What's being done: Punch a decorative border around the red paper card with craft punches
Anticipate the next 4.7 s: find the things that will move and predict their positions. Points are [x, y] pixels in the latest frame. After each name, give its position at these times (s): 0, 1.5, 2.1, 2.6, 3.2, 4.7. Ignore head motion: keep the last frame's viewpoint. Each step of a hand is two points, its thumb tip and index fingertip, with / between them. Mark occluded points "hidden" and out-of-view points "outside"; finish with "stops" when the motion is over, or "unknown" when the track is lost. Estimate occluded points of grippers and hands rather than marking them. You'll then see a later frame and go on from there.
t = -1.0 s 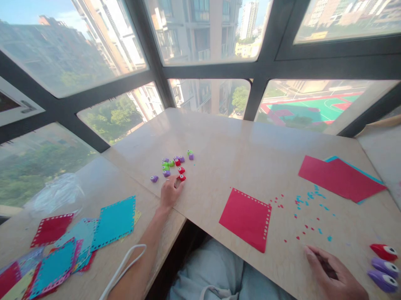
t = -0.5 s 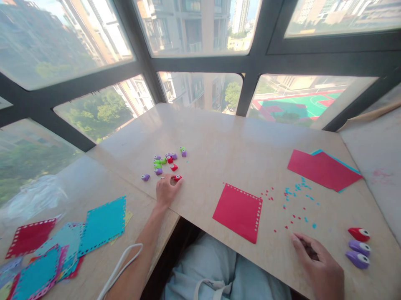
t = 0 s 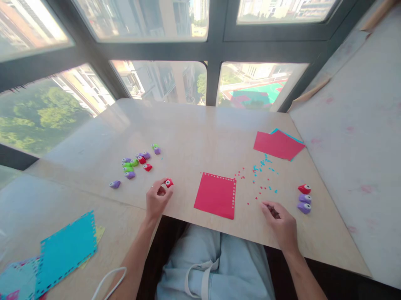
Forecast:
red craft punch: [168, 184] [243, 222] [248, 209] [243, 208] [240, 208] [238, 210]
left hand: [171, 186]/[168, 180] [235, 225]/[239, 197] [226, 216]/[231, 203] [229, 215]/[231, 203] stops
right hand: [263, 205]/[262, 205] [245, 226]/[241, 217] [246, 212]/[247, 207] [243, 211]/[241, 206] [240, 212]/[240, 205] [238, 214]/[238, 207]

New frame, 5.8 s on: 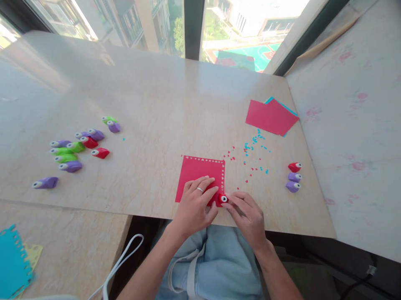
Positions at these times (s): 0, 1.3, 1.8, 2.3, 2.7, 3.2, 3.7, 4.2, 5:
right hand: [227, 203]/[224, 195] [226, 202]/[224, 195] [227, 202]/[224, 196] [226, 205]/[227, 195] [227, 196]/[230, 201] [223, 197]/[232, 202] [222, 196]/[237, 204] [221, 196]/[235, 203] [218, 208]/[222, 191]

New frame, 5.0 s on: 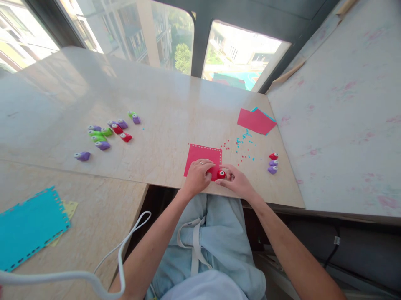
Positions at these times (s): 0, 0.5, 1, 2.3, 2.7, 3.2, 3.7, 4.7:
red craft punch: [221, 174] [235, 174] [259, 168] [268, 163] stops
right hand: [217, 179]/[220, 170] [232, 176]/[231, 171] [259, 169]/[260, 166] [252, 169]/[247, 165] [252, 168]/[247, 166] [234, 174]/[229, 171] [236, 171]/[231, 169] [230, 170]/[226, 165]

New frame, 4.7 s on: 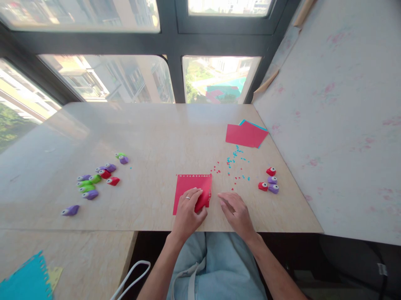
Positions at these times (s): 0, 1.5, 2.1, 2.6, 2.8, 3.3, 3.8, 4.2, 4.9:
red craft punch: [263, 187] [267, 188] [284, 190] [264, 191] [262, 191] [263, 187] stops
left hand: [200, 205]/[204, 192] [203, 206]/[206, 197] [202, 205]/[206, 197] [201, 204]/[206, 197] [201, 204]/[206, 198] [202, 210]/[207, 199] [215, 215]/[207, 198] [212, 216]/[209, 201] [209, 215]/[209, 201]
right hand: [223, 201]/[217, 196] [274, 186]/[263, 181] [278, 191]/[283, 185] [262, 193]/[263, 188] [260, 191]/[260, 187] [261, 191]/[263, 182] [218, 206]/[218, 195] [215, 204]/[215, 199] [214, 194]/[214, 190]

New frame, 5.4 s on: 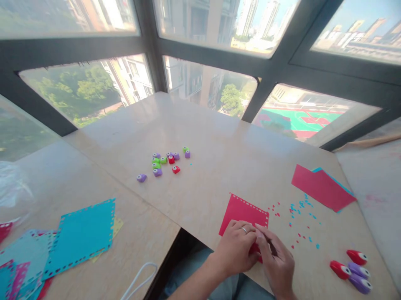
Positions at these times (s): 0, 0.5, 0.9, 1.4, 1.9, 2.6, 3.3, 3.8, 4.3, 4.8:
green craft punch: [186, 150] [186, 150] [186, 150] [186, 150] [203, 146] [286, 232] [279, 250] [276, 251] [274, 253] [275, 256]
right hand: [260, 234]/[256, 228] [208, 169]/[203, 163] [188, 157]/[184, 154] [188, 149]/[182, 146] [203, 150]/[200, 145] [282, 236]/[282, 225] [282, 256]/[281, 245] [282, 258]/[278, 246] [281, 259]/[277, 249] [280, 262]/[277, 254]

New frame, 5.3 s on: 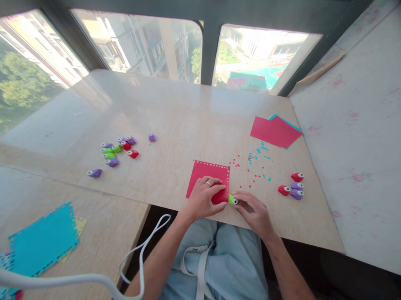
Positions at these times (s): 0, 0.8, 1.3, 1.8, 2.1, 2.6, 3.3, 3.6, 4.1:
green craft punch: [232, 200] [231, 200] [230, 201] [229, 203] [228, 201] [228, 199] [228, 194] stops
left hand: [226, 203]/[227, 189] [224, 199]/[226, 189] [221, 197]/[226, 189] [218, 194]/[224, 188] [218, 193]/[224, 187] [216, 187]/[223, 184] [220, 184]/[222, 179] stops
right hand: [236, 204]/[233, 199] [235, 204]/[232, 198] [233, 206]/[230, 198] [230, 208]/[230, 202] [230, 205]/[228, 199] [230, 202]/[227, 195] [232, 198]/[227, 191] stops

